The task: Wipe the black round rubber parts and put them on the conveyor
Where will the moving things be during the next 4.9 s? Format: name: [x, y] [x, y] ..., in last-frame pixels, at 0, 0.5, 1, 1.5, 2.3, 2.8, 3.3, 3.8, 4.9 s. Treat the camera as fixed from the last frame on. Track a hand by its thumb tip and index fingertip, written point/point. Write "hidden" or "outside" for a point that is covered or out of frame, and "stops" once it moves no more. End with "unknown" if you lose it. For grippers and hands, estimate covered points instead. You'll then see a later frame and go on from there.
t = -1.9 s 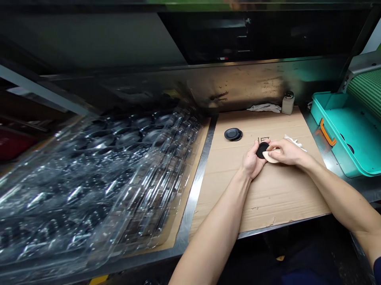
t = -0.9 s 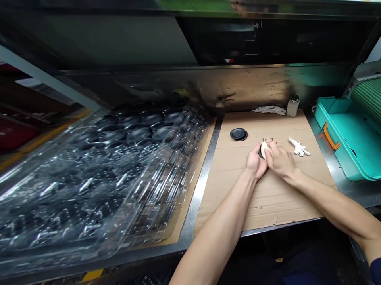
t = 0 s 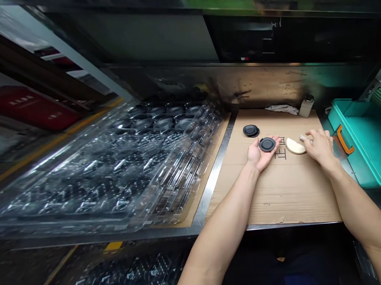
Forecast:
black round rubber part: [267, 144] [273, 147] [275, 145] [278, 148] [268, 143] [267, 142] [274, 149] [281, 155] [257, 159]
small white cloth: [307, 139] [280, 145] [276, 142] [281, 141] [283, 149] [294, 147] [290, 144] [286, 145] [317, 149]
left hand: [258, 138]/[270, 133] [269, 138]/[280, 134] [271, 138]/[282, 134] [272, 139]/[282, 138] [261, 137]/[271, 134] [256, 134]/[276, 136] [266, 133]/[285, 144] [279, 135]/[290, 151] [261, 146]/[253, 159]
right hand: [307, 140]/[305, 136] [280, 148]/[277, 145] [276, 146]/[275, 150] [282, 145]/[281, 146] [282, 150]/[283, 155] [288, 150]/[290, 143] [290, 143]/[288, 145] [287, 148]/[286, 151] [286, 153]/[284, 146]

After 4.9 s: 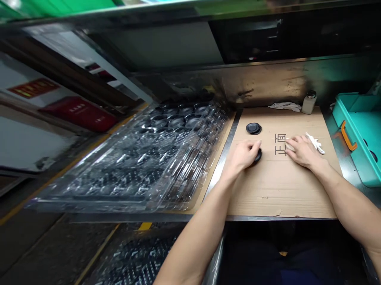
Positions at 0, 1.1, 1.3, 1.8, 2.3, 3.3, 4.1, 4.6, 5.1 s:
black round rubber part: [257, 155] hidden hidden [242, 168] stops
black round rubber part: hidden outside outside [279, 141] [277, 140] [274, 140] [275, 140] [282, 146] [285, 149]
cream half-round sponge pad: hidden hidden hidden [301, 134] [283, 137] [295, 138] stops
small white cloth: [315, 143] [315, 143] [315, 143] [315, 143] [315, 143] [315, 143] [317, 137] [289, 143] [289, 142]
left hand: [261, 143]/[254, 156] outside outside [279, 134]/[278, 130] [279, 136]/[286, 134] [270, 133]/[280, 130] [269, 133]/[282, 135] [275, 130]/[285, 142] [278, 130]/[287, 143]

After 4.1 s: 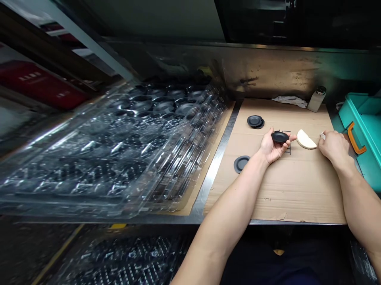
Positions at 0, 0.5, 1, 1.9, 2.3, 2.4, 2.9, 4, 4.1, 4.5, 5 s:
black round rubber part: [280, 137] [288, 144] [291, 147] [287, 142] [282, 139] [284, 139] [286, 141] [287, 142] [288, 140] [287, 140] [287, 145]
small white cloth: [324, 137] [298, 142] [298, 141] [295, 148] [318, 126] [322, 123] [323, 90] [337, 75] [339, 73] [308, 134] [293, 145]
left hand: [274, 129]/[289, 132] [281, 126]/[292, 141] [285, 126]/[293, 141] [281, 127]/[290, 139] [275, 129]/[292, 133] [276, 128]/[293, 133] [279, 128]/[297, 135] [279, 127]/[297, 136] [279, 126]/[297, 135] [278, 123]/[295, 136] [281, 125]/[287, 139]
right hand: [321, 135]/[321, 134] [294, 141]/[290, 141] [294, 139]/[292, 143] [290, 148]/[288, 151] [317, 121]/[317, 122] [320, 117]/[320, 120] [326, 91]/[324, 90] [328, 79]/[330, 81] [330, 69]/[332, 77] [304, 126]/[303, 132] [289, 143]/[287, 147]

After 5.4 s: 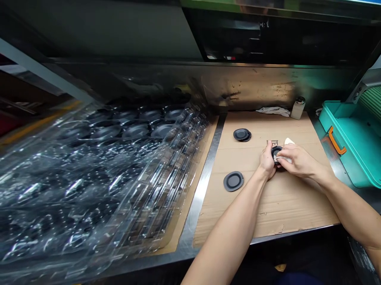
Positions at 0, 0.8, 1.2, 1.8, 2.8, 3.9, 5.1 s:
small white cloth: [280, 158] [285, 153] [286, 160] [287, 150] [294, 147] [287, 150] [280, 152]
left hand: [270, 136]/[277, 149] [270, 138]/[278, 150] [269, 138]/[280, 148] [275, 139]/[285, 153] [269, 141]/[281, 147] [281, 136]/[291, 152] [271, 139]/[282, 149]
right hand: [279, 157]/[280, 163] [281, 153]/[281, 158] [283, 158]/[283, 163] [285, 148]/[283, 150] [293, 146]/[291, 149] [286, 150]/[286, 153] [278, 154]/[276, 156]

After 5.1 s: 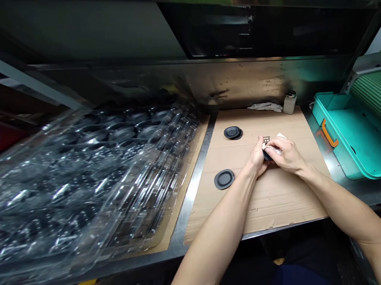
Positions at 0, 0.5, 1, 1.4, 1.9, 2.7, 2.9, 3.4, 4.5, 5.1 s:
black round rubber part: [268, 154] [269, 151] [267, 148] [254, 142] [257, 141] [258, 144] [260, 143] [263, 143] [255, 139] [273, 153]
cream half-round sponge pad: [281, 137] [281, 137] [281, 137] [281, 137] [281, 137] [281, 137] [283, 141] [271, 136] [281, 137] [281, 137]
small white cloth: [271, 148] [274, 149] [281, 150] [295, 141] [299, 143] [288, 159] [294, 166] hidden [283, 149] [275, 143]
left hand: [261, 135]/[273, 144] [261, 132]/[271, 145] [257, 133]/[272, 141] [245, 137]/[260, 134] [247, 128]/[263, 133] [247, 129]/[263, 137] [247, 127]/[265, 135] [255, 135]/[266, 134] [245, 134]/[265, 132] [271, 137]/[281, 150]
right hand: [267, 149]/[266, 152] [274, 148]/[273, 150] [282, 150]/[284, 154] [291, 142]/[292, 145] [293, 134]/[294, 139] [276, 150]/[281, 155] [282, 144]/[284, 139] [270, 148]/[266, 144] [281, 149]/[284, 154] [278, 144]/[276, 149]

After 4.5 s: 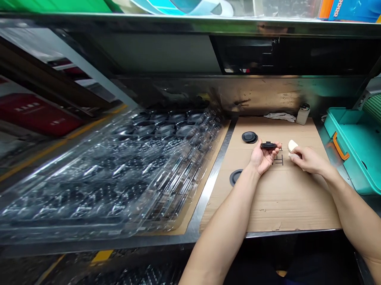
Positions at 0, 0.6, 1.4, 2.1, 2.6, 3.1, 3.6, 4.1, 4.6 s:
black round rubber part: [268, 146] [284, 160] [278, 154] [277, 149] [273, 150] [273, 149] [286, 149] [279, 158] [249, 138]
cream half-round sponge pad: [293, 146] [293, 146] [293, 146] [276, 153] [293, 147] [296, 143] [296, 144] [296, 146] [287, 151]
small white cloth: [294, 157] [286, 150] [296, 149] [323, 163] stops
left hand: [260, 140]/[278, 140] [283, 144]/[291, 157] [274, 146]/[287, 151] [269, 142]/[280, 145] [266, 143]/[277, 144] [267, 141]/[278, 142] [295, 152]/[280, 131] [285, 151]/[281, 151] [255, 148]/[256, 129]
right hand: [292, 157]/[294, 161] [289, 152]/[287, 157] [296, 149]/[295, 153] [277, 158]/[273, 152] [291, 152]/[289, 150] [295, 150]/[293, 147] [296, 151]/[293, 147] [294, 151]/[294, 148] [285, 158]/[284, 156]

